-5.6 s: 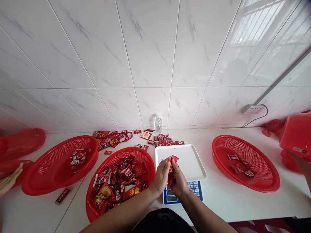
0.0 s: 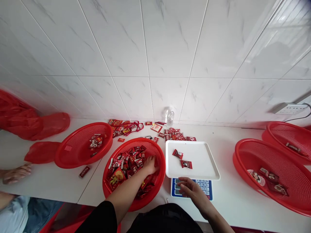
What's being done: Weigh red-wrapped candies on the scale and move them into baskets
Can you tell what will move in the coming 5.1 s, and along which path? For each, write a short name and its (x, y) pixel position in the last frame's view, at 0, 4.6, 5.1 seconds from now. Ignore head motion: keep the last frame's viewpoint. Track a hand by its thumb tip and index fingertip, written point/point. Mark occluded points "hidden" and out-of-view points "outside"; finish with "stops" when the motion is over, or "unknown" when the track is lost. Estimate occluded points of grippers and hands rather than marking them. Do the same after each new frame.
right hand: (181, 183)/(178, 180) (191, 173)/(185, 177) (191, 176)/(186, 179)

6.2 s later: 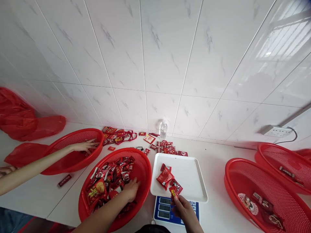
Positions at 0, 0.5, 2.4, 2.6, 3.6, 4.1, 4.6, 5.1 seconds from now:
left hand: (132, 202)/(139, 183) (137, 188)/(140, 183) (166, 176)/(168, 166) (165, 185)/(167, 169) (135, 198)/(138, 185) unknown
right hand: (175, 196)/(171, 199) (175, 196)/(171, 199) (176, 197)/(173, 202) (175, 195)/(171, 200) (171, 193)/(172, 186) (167, 200)/(167, 195) (167, 202)/(165, 199) (166, 203)/(165, 200)

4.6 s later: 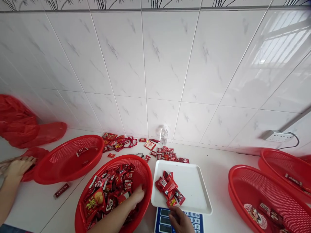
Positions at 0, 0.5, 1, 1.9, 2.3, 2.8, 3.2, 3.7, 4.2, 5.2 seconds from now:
dark red wrapped candy: hidden hidden hidden hidden hidden (173, 213) (163, 209) (149, 197) (148, 199) (147, 201)
left hand: (151, 187)/(149, 187) (146, 189)/(144, 190) (161, 194)/(164, 192) (162, 188)/(164, 180) (168, 202)/(172, 197) (176, 200)/(178, 205) (167, 197)/(168, 201) (152, 188)/(151, 190) (150, 189)/(151, 191) (149, 192)/(150, 194)
right hand: (169, 214)/(168, 210) (169, 214)/(168, 211) (170, 215)/(169, 211) (177, 212)/(175, 206) (182, 199)/(178, 189) (178, 205)/(174, 204) (170, 205)/(168, 204) (175, 196)/(173, 200) (158, 199)/(158, 180) (162, 186)/(163, 182)

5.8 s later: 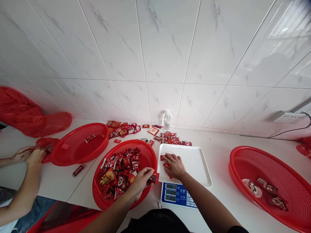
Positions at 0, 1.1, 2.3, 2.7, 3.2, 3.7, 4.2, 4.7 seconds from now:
bunch of red-wrapped candies: (168, 165) (187, 157) (180, 171) (182, 174) (181, 178) (186, 178) (225, 172) (236, 175)
dark red wrapped candy: (153, 179) (166, 162) (170, 169) hidden hidden hidden hidden hidden
left hand: (155, 171)/(156, 173) (165, 164)/(168, 162) (170, 173)/(170, 170) (179, 165)/(179, 165) (178, 172)/(178, 160) (181, 172)/(180, 163) (162, 158)/(162, 164) (148, 170)/(146, 170)
right hand: (165, 167)/(163, 157) (181, 153)/(180, 156) (179, 173)/(179, 170) (181, 162)/(178, 166) (183, 166)/(175, 166) (189, 167)/(180, 166) (237, 170)/(226, 164) unknown

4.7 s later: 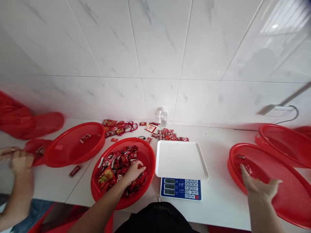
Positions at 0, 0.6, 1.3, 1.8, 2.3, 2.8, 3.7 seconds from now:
bunch of red-wrapped candies: (229, 167) (242, 170) stops
few red candy packets: hidden hidden hidden hidden (142, 163) (171, 168) (173, 156)
left hand: (146, 167)/(143, 167) (146, 184)/(146, 175) (141, 190)/(142, 181) (141, 177)/(142, 171) (145, 158)/(144, 156) (172, 168)/(169, 158) (136, 156)/(132, 147)

